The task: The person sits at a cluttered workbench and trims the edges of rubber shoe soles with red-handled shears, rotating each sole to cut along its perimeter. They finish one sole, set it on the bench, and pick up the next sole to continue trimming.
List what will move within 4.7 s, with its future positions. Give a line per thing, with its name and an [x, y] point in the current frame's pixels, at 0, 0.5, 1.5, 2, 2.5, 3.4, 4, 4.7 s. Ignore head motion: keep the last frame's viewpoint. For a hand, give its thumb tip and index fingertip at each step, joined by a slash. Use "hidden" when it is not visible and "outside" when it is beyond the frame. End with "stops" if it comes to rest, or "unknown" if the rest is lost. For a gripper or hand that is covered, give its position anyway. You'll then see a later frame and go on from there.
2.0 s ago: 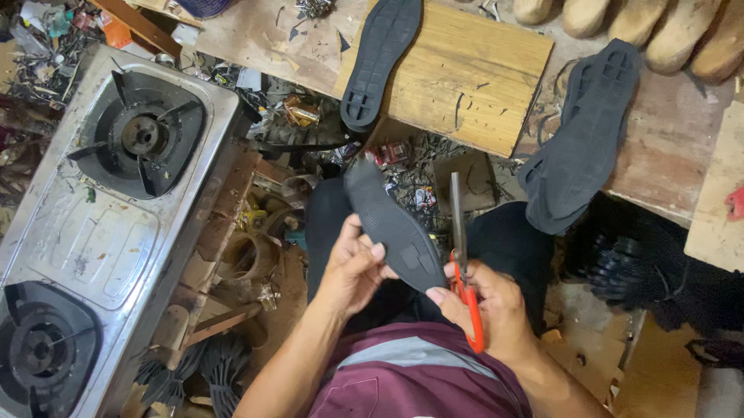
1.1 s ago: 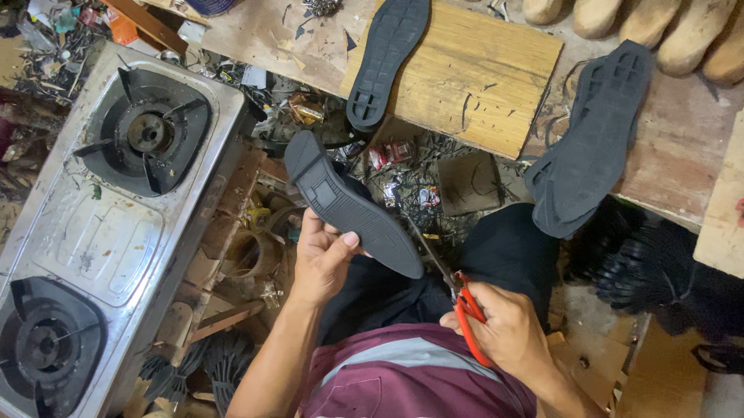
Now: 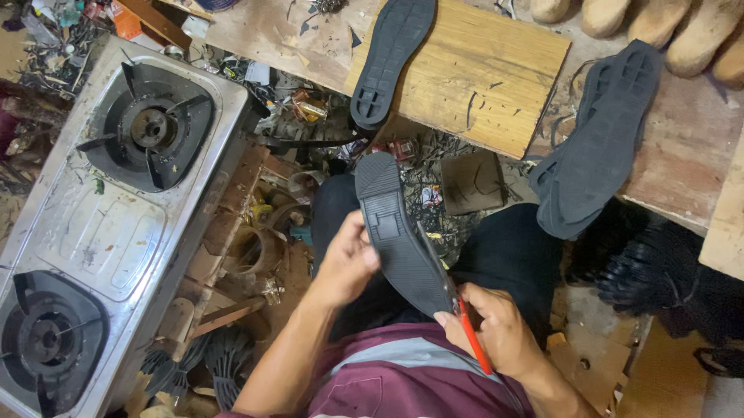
red-handled shears: [453, 295] [442, 295] [441, 294] [445, 292] [459, 283] [455, 288] [475, 291] [454, 264]
black rubber shoe sole: [398, 240] [387, 259] [391, 269] [407, 283] [382, 217] [397, 254] [390, 248] [378, 267]
left hand: [374, 254]/[380, 223] [380, 243]/[374, 208] [388, 253]/[387, 218] [401, 268]/[403, 229] [366, 215]/[377, 199] [375, 259]/[390, 232] [373, 258]/[389, 222] [348, 203]/[399, 196]
right hand: [437, 319]/[456, 315] [436, 329]/[442, 301] [433, 326]/[443, 308] [434, 315]/[437, 305] [442, 313]/[452, 298] [435, 335]/[465, 289] [463, 328]/[485, 300] [440, 296]/[471, 273]

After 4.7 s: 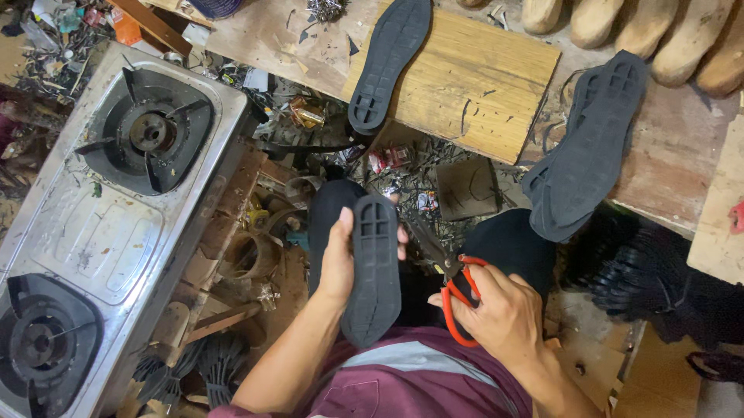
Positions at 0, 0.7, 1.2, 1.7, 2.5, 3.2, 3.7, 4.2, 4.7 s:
red-handled shears: [449, 267] [454, 269] [474, 265] [476, 268] [447, 272] [456, 277] [433, 287] [425, 291] [425, 281]
black rubber shoe sole: [374, 271] [378, 285] [354, 232] [365, 237] [359, 230] [344, 217] [376, 80] [385, 61] [386, 51]
left hand: [344, 207]/[395, 200] [361, 221]/[406, 213] [313, 216]/[327, 168] [343, 237]/[345, 209] [392, 246]/[368, 206] [392, 248]/[379, 209] [371, 140]/[373, 87] [367, 98]/[355, 70] [380, 119]/[362, 88]
right hand: [435, 299]/[466, 276] [444, 303]/[475, 284] [460, 295]/[488, 285] [464, 296]/[479, 284] [431, 302]/[463, 267] [446, 310]/[468, 293] [428, 312]/[446, 301] [418, 310]/[436, 303] [416, 297]/[436, 298]

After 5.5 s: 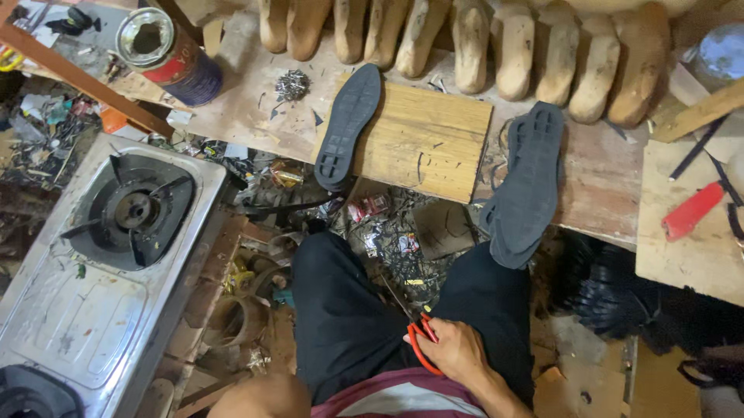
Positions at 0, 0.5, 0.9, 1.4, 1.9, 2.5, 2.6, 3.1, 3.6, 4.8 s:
red-handled shears: [415, 319] [410, 322] [414, 324] [428, 323] [409, 301] [423, 305] [437, 284] [427, 318] [422, 332] [427, 320]
black rubber shoe sole: [531, 180] [531, 180] [532, 177] [435, 229] [377, 303] [375, 319] [386, 311] [315, 252] [321, 259] [380, 301]
right hand: [408, 335]/[429, 333] [404, 334]/[421, 337] [400, 333]/[427, 339] [416, 316]/[420, 326] [392, 341]/[400, 316] [403, 341]/[414, 308] [409, 329]/[419, 302] [422, 356]/[432, 330] [412, 371]/[426, 341] [412, 356]/[439, 331]

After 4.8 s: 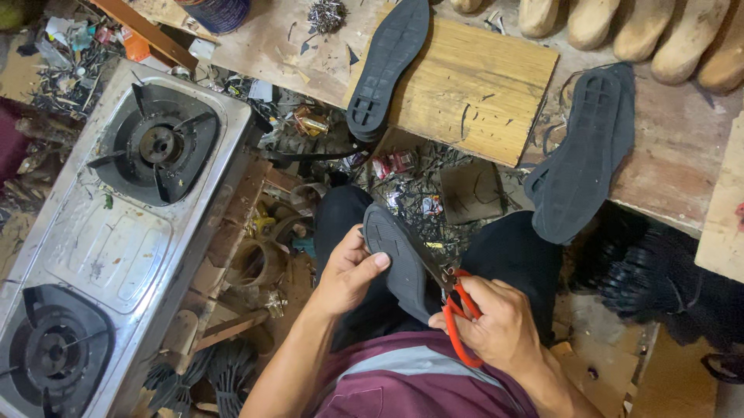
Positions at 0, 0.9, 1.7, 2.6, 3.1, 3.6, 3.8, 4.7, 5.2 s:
red-handled shears: [449, 287] [458, 274] [465, 285] [483, 303] [484, 304] [484, 250] [540, 227] [450, 284] [450, 286]
black rubber shoe sole: [402, 262] [397, 244] [393, 256] [395, 260] [390, 267] [444, 289] [477, 256] [355, 212] [352, 215]
left hand: [383, 258]/[387, 232] [379, 239]/[391, 221] [382, 248]/[396, 233] [383, 256]/[399, 240] [381, 262]/[397, 247] [433, 284]/[447, 254] [436, 310]/[454, 304] [354, 228]/[341, 199] [355, 232]/[343, 203]
right hand: [429, 320]/[460, 299] [438, 310]/[458, 275] [448, 327]/[477, 298] [476, 350]/[498, 316] [480, 347]/[495, 310] [462, 293]/[470, 272] [490, 267]/[495, 254] [437, 326]/[455, 291] [437, 328]/[452, 288]

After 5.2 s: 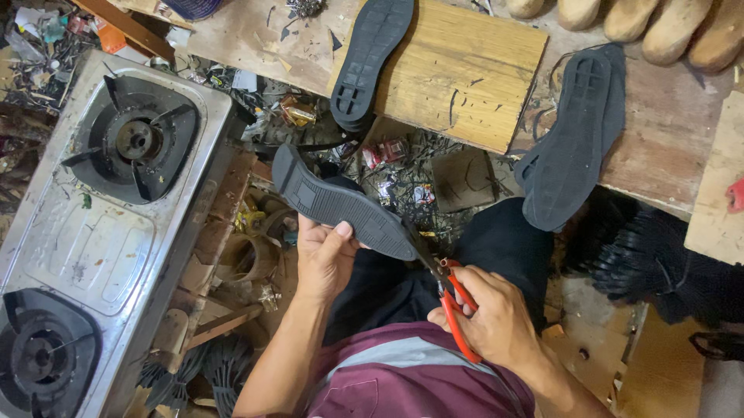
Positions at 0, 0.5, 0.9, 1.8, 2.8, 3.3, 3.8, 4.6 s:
red-handled shears: [443, 276] [446, 281] [446, 282] [451, 287] [448, 295] [440, 299] [442, 295] [451, 269]
black rubber shoe sole: [342, 208] [341, 210] [348, 216] [363, 229] [381, 243] [386, 260] [401, 271] [386, 242]
left hand: [345, 225]/[332, 195] [345, 229]/[332, 199] [352, 236]/[341, 203] [368, 254]/[367, 220] [373, 242]/[373, 211] [382, 247]/[385, 220] [396, 257]/[400, 227] [353, 215]/[365, 196]
right hand: [431, 318]/[445, 278] [432, 319]/[452, 290] [434, 319]/[459, 300] [442, 327]/[462, 300] [445, 327]/[454, 318] [433, 329]/[433, 306] [435, 314]/[431, 308] [434, 298]/[451, 279]

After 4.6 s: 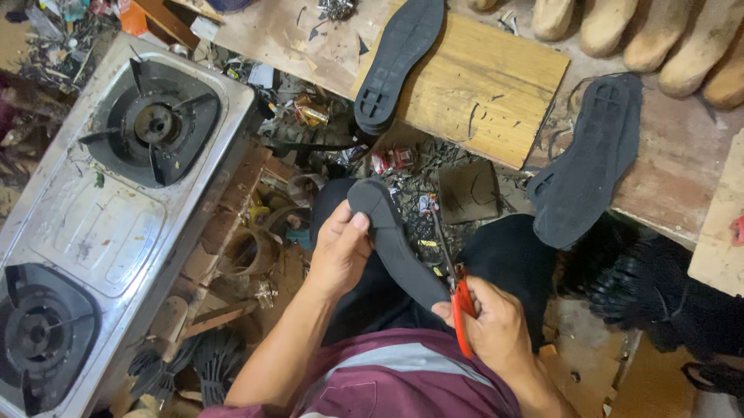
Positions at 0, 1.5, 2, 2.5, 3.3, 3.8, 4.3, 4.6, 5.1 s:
red-handled shears: [455, 279] [475, 278] [438, 272] [458, 258] [471, 284] [462, 285] [469, 304] [470, 303] [475, 288]
black rubber shoe sole: [393, 246] [370, 233] [398, 265] [403, 258] [373, 280] [377, 292] [357, 300] [357, 298] [394, 133]
left hand: [363, 217]/[376, 199] [366, 227]/[362, 181] [374, 228]/[407, 228] [397, 237]/[410, 229] [384, 260]/[399, 256] [393, 273]/[409, 271] [383, 289]/[398, 287] [387, 288]/[399, 291] [339, 141]/[323, 101]
right hand: [436, 306]/[454, 288] [461, 315]/[481, 299] [426, 307]/[452, 284] [445, 288]/[479, 258] [463, 318]/[491, 285] [454, 323]/[483, 280] [470, 341]/[491, 297] [471, 339]/[492, 299] [465, 314]/[484, 301]

